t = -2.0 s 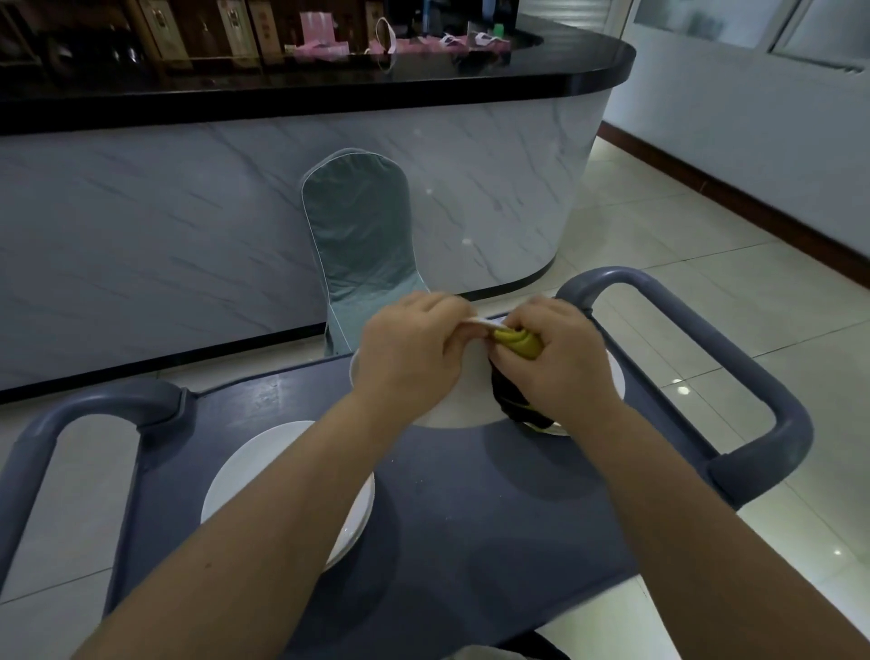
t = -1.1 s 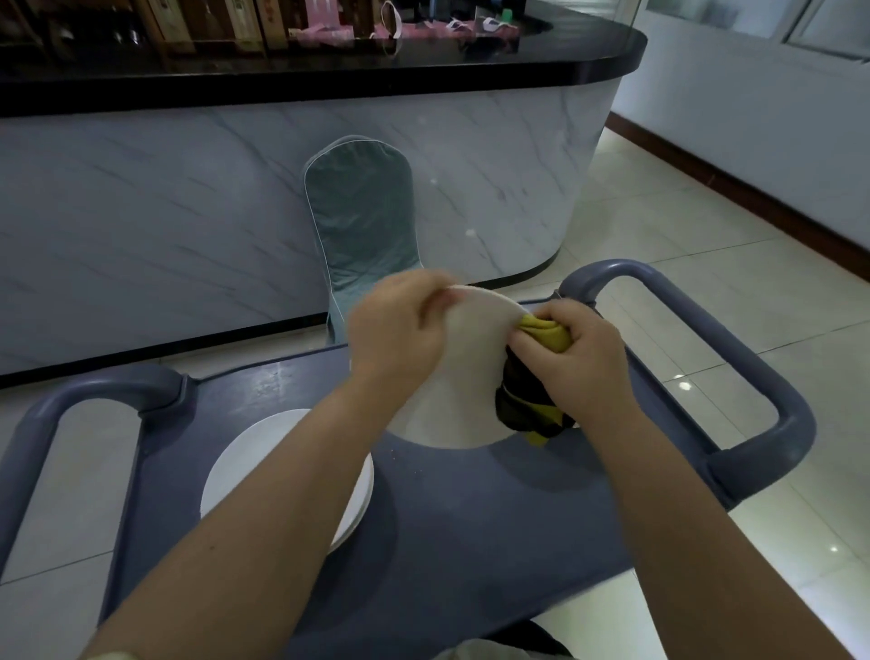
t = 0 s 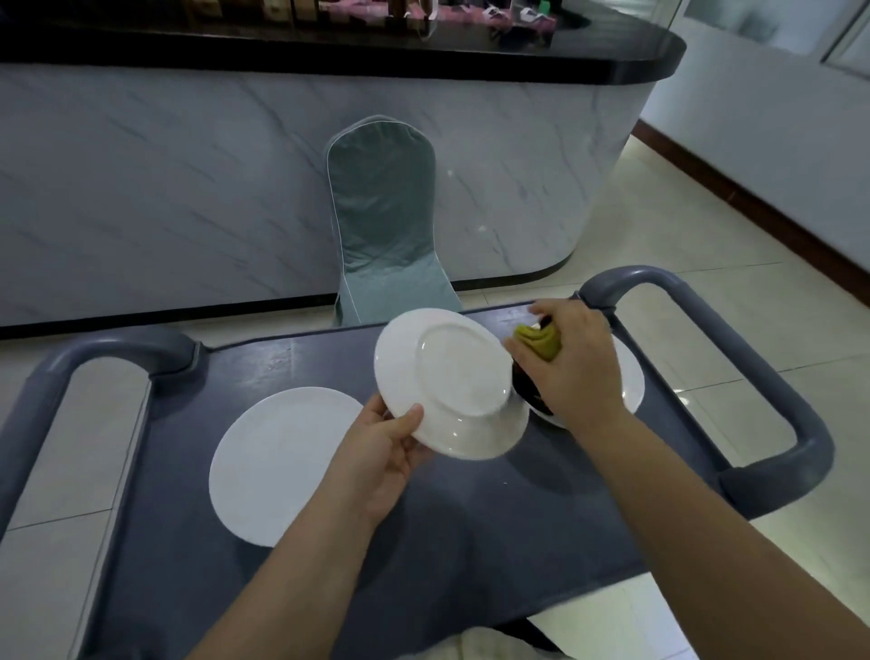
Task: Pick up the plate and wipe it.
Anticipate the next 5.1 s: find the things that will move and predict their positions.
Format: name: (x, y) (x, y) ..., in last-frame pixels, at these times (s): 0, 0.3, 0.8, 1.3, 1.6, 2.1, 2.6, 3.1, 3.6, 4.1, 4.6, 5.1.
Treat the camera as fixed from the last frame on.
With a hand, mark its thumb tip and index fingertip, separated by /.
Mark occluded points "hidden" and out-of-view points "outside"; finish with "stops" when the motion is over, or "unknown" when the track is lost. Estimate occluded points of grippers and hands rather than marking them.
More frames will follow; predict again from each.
yellow and black cloth: (536, 351) (461, 394) (518, 384) (474, 378) (524, 393) (557, 360) (513, 365) (538, 404) (460, 471) (453, 351) (478, 353) (538, 404)
white round plate: (450, 384) (431, 389) (475, 426) (460, 402) (483, 438) (511, 440) (504, 459) (458, 414) (452, 398) (464, 411) (487, 423) (516, 387)
left hand: (423, 409)/(420, 383) (408, 419)/(407, 390) (443, 464)/(441, 422) (442, 444)/(434, 401) (451, 469)/(448, 430) (477, 484)/(479, 436) (474, 492)/(472, 450) (424, 442)/(421, 409) (430, 426)/(432, 402) (433, 438)/(433, 402) (459, 448)/(459, 409) (498, 423)/(489, 386)
right hand: (509, 341)/(533, 312) (465, 420)/(462, 353) (507, 389)/(512, 346) (461, 388)/(460, 343) (513, 403)/(511, 360) (540, 360)/(549, 328) (506, 373)/(501, 334) (531, 417)/(520, 378) (460, 489)/(439, 454) (443, 366)/(431, 333) (478, 368)/(463, 331) (531, 422)/(520, 385)

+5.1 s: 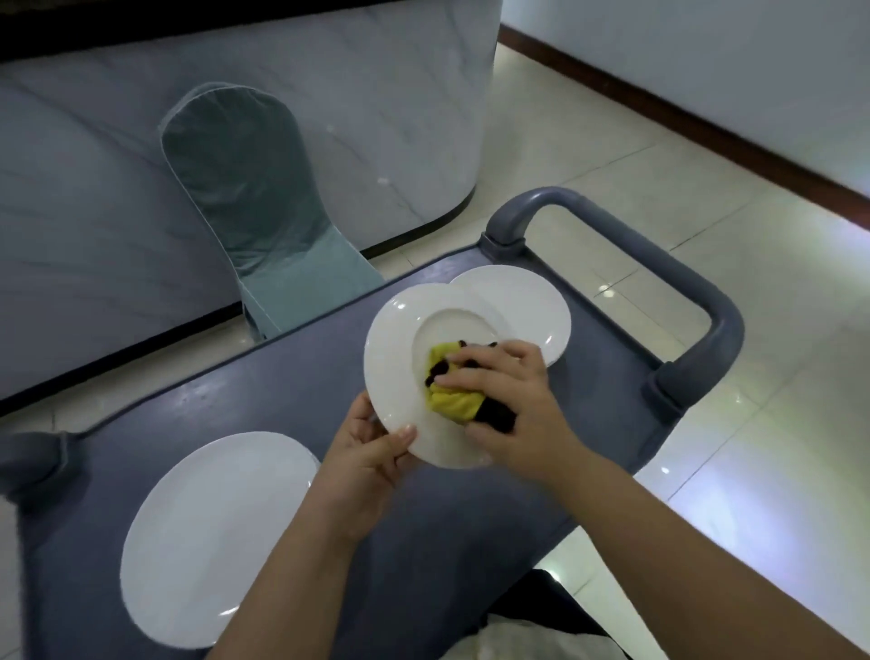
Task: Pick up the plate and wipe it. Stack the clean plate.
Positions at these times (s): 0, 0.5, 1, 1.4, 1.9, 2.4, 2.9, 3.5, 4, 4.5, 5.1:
yellow and black cloth: (464, 391) (507, 377) (591, 358) (613, 357) (618, 365) (497, 414) (398, 503) (392, 517) (398, 531) (385, 480) (382, 487)
white round plate: (438, 376) (480, 344) (505, 247) (503, 286) (505, 314) (514, 316) stops
white round plate: (220, 538) (220, 538) (220, 538) (220, 538) (220, 538) (220, 538) (220, 538) (217, 568) (219, 567) (203, 598) (167, 573)
left hand: (422, 435)/(410, 383) (472, 370)/(441, 349) (491, 264)/(510, 236) (511, 335)/(533, 300) (525, 392)/(543, 362) (404, 416)/(390, 404) (258, 628)/(234, 651) outside (214, 659)/(191, 656) outside outside
right hand: (461, 412)/(439, 376) (509, 401)/(483, 369) (595, 373)/(574, 346) (621, 371)/(593, 347) (623, 381)/(599, 355) (513, 428)/(477, 414) (418, 546)/(379, 538) (380, 505)/(364, 498) (388, 512)/(395, 509) (391, 567)/(378, 555) (356, 556)/(330, 476)

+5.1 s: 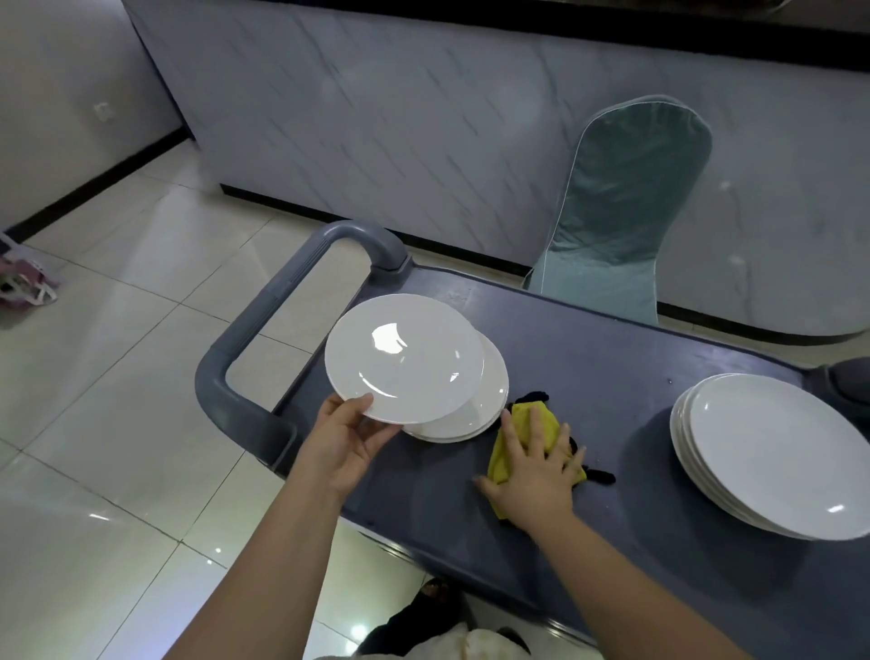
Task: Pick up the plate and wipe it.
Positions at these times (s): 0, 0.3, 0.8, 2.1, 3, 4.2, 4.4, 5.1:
yellow and black cloth: (530, 449) (531, 453) (548, 390) (545, 390) (604, 425) (655, 382) (585, 418) (665, 338)
white round plate: (404, 358) (426, 356) (553, 388) (577, 373) (619, 386) (610, 394) (605, 385) (585, 408)
left hand: (376, 399)/(364, 391) (395, 395)/(383, 383) (506, 415)/(510, 367) (546, 417)/(550, 368) (575, 422)/(590, 379) (564, 428)/(578, 380) (557, 423)/(573, 379) (623, 334)/(601, 343)
right hand: (476, 467)/(508, 406) (509, 465)/(513, 419) (554, 396)/(556, 339) (548, 405)/(540, 359) (609, 445)/(598, 397) (664, 392)/(661, 345) (589, 446)/(582, 390) (673, 309)/(685, 259)

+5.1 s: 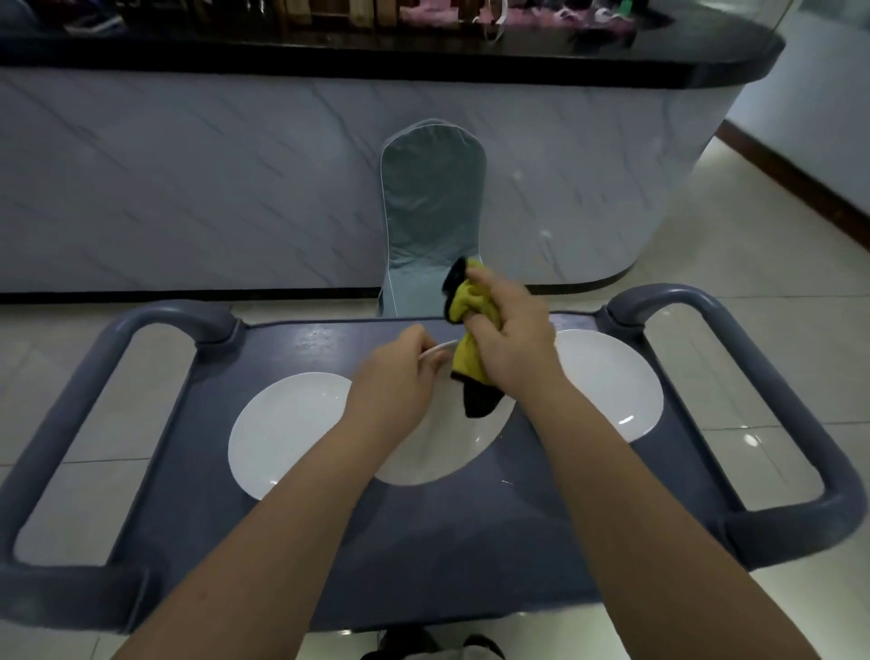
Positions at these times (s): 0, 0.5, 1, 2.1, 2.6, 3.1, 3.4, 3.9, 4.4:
yellow and black cloth: (473, 333) (489, 352) (518, 342) (566, 352) (587, 302) (570, 304) (554, 356) (560, 304) (524, 381)
white round plate: (438, 415) (450, 395) (483, 378) (495, 348) (521, 315) (526, 344) (495, 368) (489, 270) (473, 376)
left hand: (441, 341)/(427, 355) (458, 329)/(430, 346) (485, 310)/(469, 314) (411, 308)/(416, 323) (474, 227)/(475, 248) (545, 258)/(514, 268) (416, 312)/(425, 329) (377, 207)/(397, 237) (445, 364)/(456, 370)
right hand: (469, 310)/(466, 265) (474, 378)/(477, 325) (496, 339)/(502, 303) (554, 341)/(573, 302) (566, 299)/(592, 246) (550, 304)/(558, 260) (537, 346)/(555, 307) (553, 282)/(587, 241) (519, 384)/(520, 352)

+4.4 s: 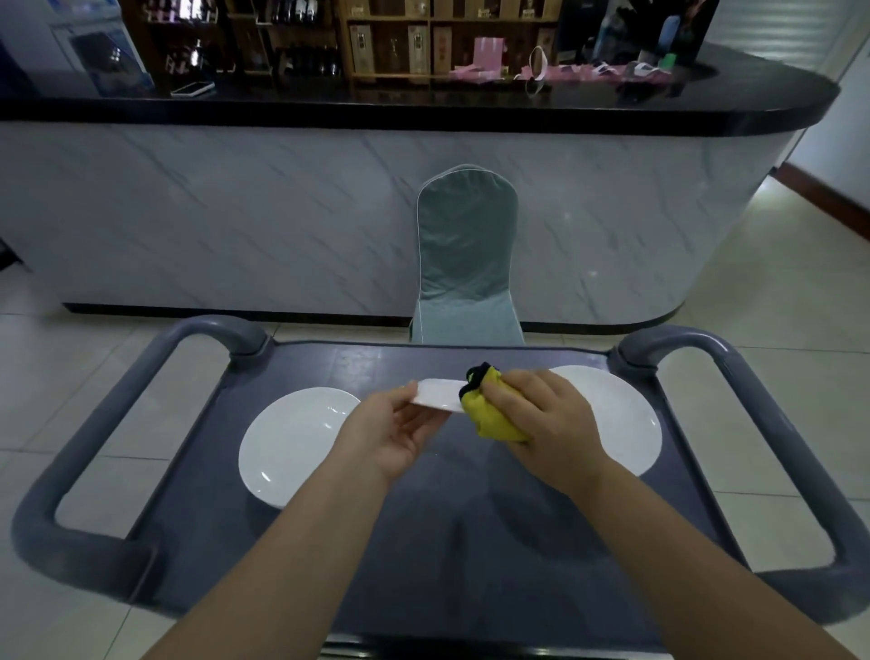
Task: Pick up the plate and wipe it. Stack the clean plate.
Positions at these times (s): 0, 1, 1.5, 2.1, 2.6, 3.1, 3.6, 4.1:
yellow and black cloth: (491, 404) (471, 397) (457, 362) (556, 427) (660, 475) (686, 513) (649, 517) (435, 434)
white round plate: (446, 396) (491, 381) (512, 413) (519, 373) (596, 346) (590, 383) (583, 416) (586, 418)
left hand: (423, 383)/(432, 390) (448, 420)/(450, 398) (475, 434)/(476, 409) (481, 397)/(485, 381) (553, 337)/(561, 342) (553, 408)/(581, 407) (543, 472)/(570, 466) (330, 436)/(327, 420)
right hand: (488, 407)/(488, 376) (469, 425)/(470, 373) (460, 379)/(456, 335) (549, 444)/(558, 405) (647, 471)/(676, 445) (670, 506)/(706, 481) (636, 512)/(665, 483) (426, 441)/(435, 408)

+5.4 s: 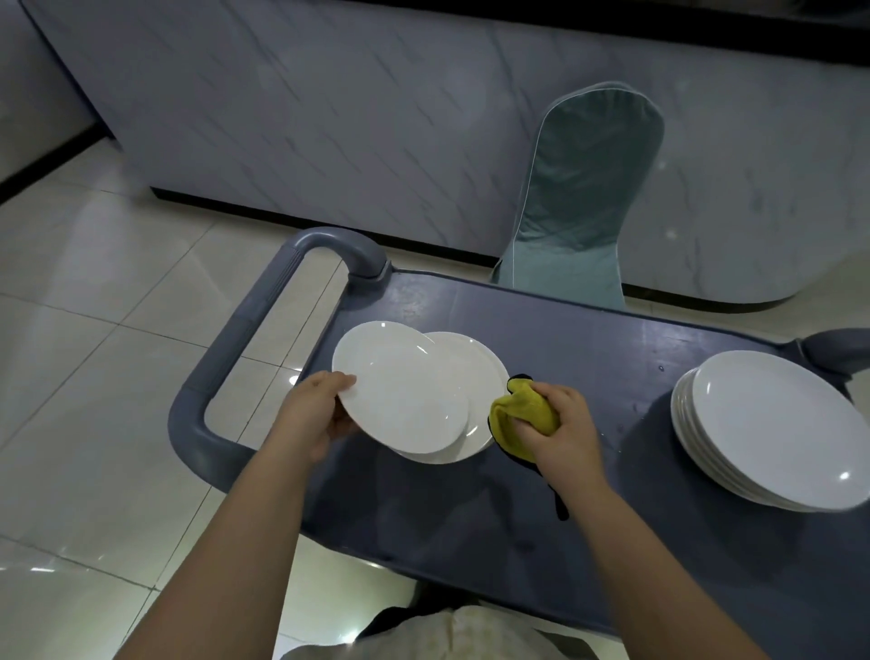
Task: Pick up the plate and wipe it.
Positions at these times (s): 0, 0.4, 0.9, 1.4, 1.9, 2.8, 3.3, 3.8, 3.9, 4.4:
yellow and black cloth: (521, 420) (516, 398) (491, 380) (567, 392) (599, 446) (601, 471) (636, 453) (636, 415) (587, 388) (589, 411)
white round plate: (400, 388) (377, 334) (521, 373) (649, 392) (675, 423) (625, 426) (614, 431) (606, 438) (615, 437) (638, 440)
left hand: (353, 380)/(351, 385) (373, 309)/(357, 278) (465, 426)/(462, 372) (560, 451)/(573, 394) (553, 447)/(567, 389) (541, 469)/(551, 407) (542, 480)/(559, 423) (538, 487)/(559, 427) (543, 478)/(564, 421) (550, 470)/(576, 409)
right hand: (511, 418)/(519, 386) (506, 398)/(516, 365) (483, 390)/(490, 337) (567, 416)/(579, 370) (605, 477)/(603, 432) (609, 502)/(604, 459) (649, 490)/(637, 436) (646, 450)/(638, 398) (597, 426)/(591, 377) (596, 453)/(588, 403)

